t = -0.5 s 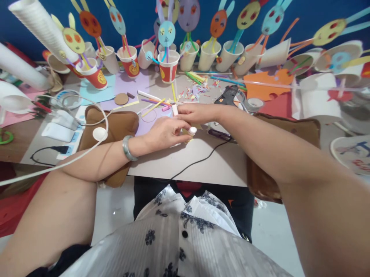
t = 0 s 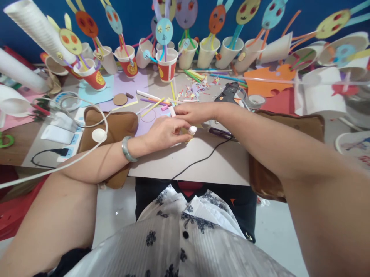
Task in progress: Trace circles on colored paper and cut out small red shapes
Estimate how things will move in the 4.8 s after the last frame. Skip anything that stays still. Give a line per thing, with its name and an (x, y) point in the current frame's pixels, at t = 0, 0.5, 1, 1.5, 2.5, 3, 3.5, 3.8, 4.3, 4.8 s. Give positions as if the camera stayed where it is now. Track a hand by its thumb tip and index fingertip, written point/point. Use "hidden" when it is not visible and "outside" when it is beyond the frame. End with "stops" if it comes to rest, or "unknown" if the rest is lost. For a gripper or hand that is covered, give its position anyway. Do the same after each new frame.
white marker pen: (172, 112) (176, 108) (185, 106) (214, 95) (210, 110) (205, 117) stops
yellow glue stick: (192, 132) (191, 132) (191, 132) (190, 131) (180, 114) (182, 122) (184, 123) stops
left hand: (189, 135)/(189, 130) (191, 135)/(189, 131) (191, 135)/(188, 131) (190, 134)/(187, 131) (180, 117)/(175, 115) (182, 123)/(179, 122) (183, 126)/(181, 125) stops
right hand: (172, 121)/(179, 123) (173, 118)/(183, 119) (179, 116)/(187, 120) (209, 91)/(203, 96) (203, 119)/(198, 114) (202, 126)/(195, 122) stops

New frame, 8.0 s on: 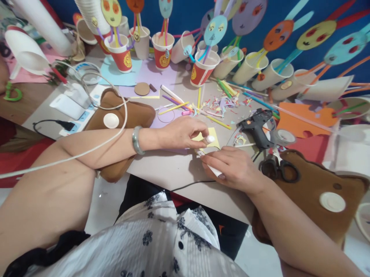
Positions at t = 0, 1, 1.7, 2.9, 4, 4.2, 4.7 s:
white marker pen: (213, 168) (223, 166) (227, 158) (238, 121) (195, 115) (194, 115) (197, 113)
right hand: (208, 162)/(203, 164) (211, 162)/(211, 166) (216, 154)/(214, 155) (229, 123)/(229, 126) (189, 129)/(197, 131) (190, 129)/(196, 130) (188, 126)/(198, 129)

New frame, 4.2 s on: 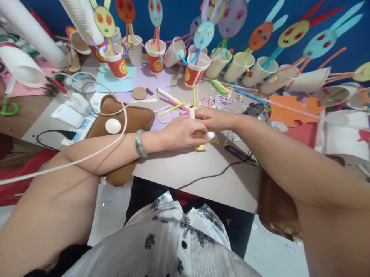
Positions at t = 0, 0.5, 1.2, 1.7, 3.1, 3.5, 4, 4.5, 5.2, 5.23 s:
white marker pen: (192, 114) (195, 112) (209, 110) (214, 115) (256, 112) (250, 114) (244, 116) (234, 120) (229, 121) (229, 122)
yellow glue stick: (209, 136) (210, 136) (209, 136) (209, 135) (192, 95) (192, 100) (194, 101) (191, 93) (211, 122) (213, 124)
yellow paper piece: (206, 142) (206, 142) (206, 142) (206, 142) (206, 142) (206, 142) (206, 142) (211, 136) stops
left hand: (207, 140)/(205, 137) (207, 140)/(205, 137) (208, 139)/(203, 138) (207, 140)/(203, 137) (194, 113)/(193, 93) (192, 114)/(192, 94) (191, 116)/(193, 93) (190, 115)/(198, 88) (196, 141)/(217, 125) (194, 144)/(218, 130)
right hand: (189, 128)/(195, 128) (188, 125)/(197, 127) (196, 119)/(207, 128) (202, 125)/(213, 131) (234, 125)/(231, 120) (230, 127)/(227, 122) (226, 129)/(223, 125) (217, 134)/(217, 127) (214, 138)/(214, 129) (214, 138)/(214, 130)

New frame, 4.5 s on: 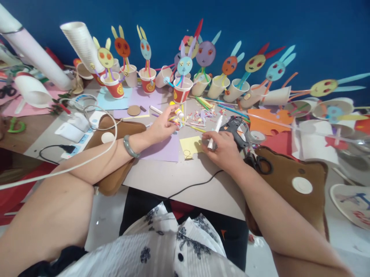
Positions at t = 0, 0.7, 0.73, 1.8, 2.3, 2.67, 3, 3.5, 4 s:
yellow glue stick: (177, 110) (194, 134) (196, 136) (178, 110) (173, 102) (168, 97) (168, 97) (166, 95) (169, 97)
yellow paper piece: (191, 145) (189, 146) (189, 147) (193, 140) (189, 151) (191, 146) (194, 140) stops
left hand: (177, 128)/(182, 105) (182, 151)/(199, 137) (182, 153)/(201, 140) (179, 128)/(184, 111) (172, 120)/(173, 97) (169, 116)/(166, 91) (169, 115)/(166, 91) (169, 113)/(164, 87) (170, 116)/(167, 92)
right hand: (203, 144)/(202, 137) (201, 148)/(200, 140) (201, 148)/(200, 140) (204, 145)/(201, 137) (197, 153)/(198, 141) (198, 149)/(201, 138) (202, 145)/(205, 133) stops

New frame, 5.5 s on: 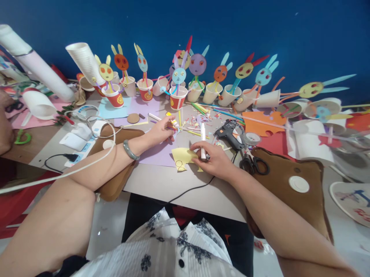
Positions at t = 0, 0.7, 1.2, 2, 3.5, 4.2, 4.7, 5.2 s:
white marker pen: (203, 142) (206, 140) (206, 140) (213, 137) (209, 137) (207, 140) (209, 138) (289, 109)
yellow glue stick: (172, 120) (179, 119) (175, 120) stops
left hand: (176, 133)/(177, 116) (175, 133)/(177, 117) (166, 124)/(169, 111) (185, 137)/(184, 131) (178, 154)/(175, 158) (178, 153)/(174, 156) (177, 150)/(175, 152) (175, 150)/(175, 152)
right hand: (194, 157)/(191, 151) (195, 155)/(194, 147) (196, 155)/(193, 147) (196, 153)/(198, 142) (198, 152)/(197, 141) (197, 152)/(195, 144) (200, 149)/(198, 142) (284, 113)/(285, 105)

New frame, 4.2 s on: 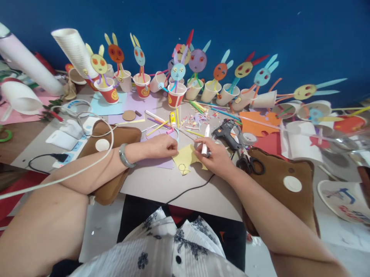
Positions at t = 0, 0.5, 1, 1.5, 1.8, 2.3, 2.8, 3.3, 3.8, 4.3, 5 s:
white marker pen: (206, 140) (208, 137) (285, 109) (289, 101) (287, 107) (307, 97) (301, 98) (279, 111) (276, 133) (276, 137) (363, 119)
yellow paper piece: (187, 158) (186, 156) (187, 157) (187, 157) (187, 157) (187, 157) (187, 157) (187, 157) (183, 150) (188, 167) (188, 163)
red paper sheet: (268, 144) (268, 144) (268, 144) (268, 144) (268, 144) (268, 144) (268, 144) (268, 144) (264, 143) (266, 141) (293, 123)
orange paper scrap: (272, 119) (272, 119) (276, 118) (279, 118) (281, 118) (295, 109) (286, 110) (268, 115) (279, 109) (279, 109) hidden
left hand: (176, 153)/(172, 156) (175, 149)/(173, 151) (173, 149)/(173, 151) (173, 149)/(173, 152) (173, 149)/(173, 151) (173, 149)/(173, 152) (173, 149)/(173, 152) (173, 148)/(173, 149) (170, 144)/(170, 146) (173, 159)/(175, 161) (174, 156)/(176, 157)
right hand: (195, 152)/(193, 144) (198, 148)/(196, 141) (280, 113)/(281, 106) (268, 116)/(272, 108) (283, 111)/(284, 104) (298, 104)/(299, 96) (294, 103)/(295, 96) (266, 124)/(267, 117) (259, 148)/(267, 137) (271, 142)/(271, 134) (322, 126)/(361, 112)

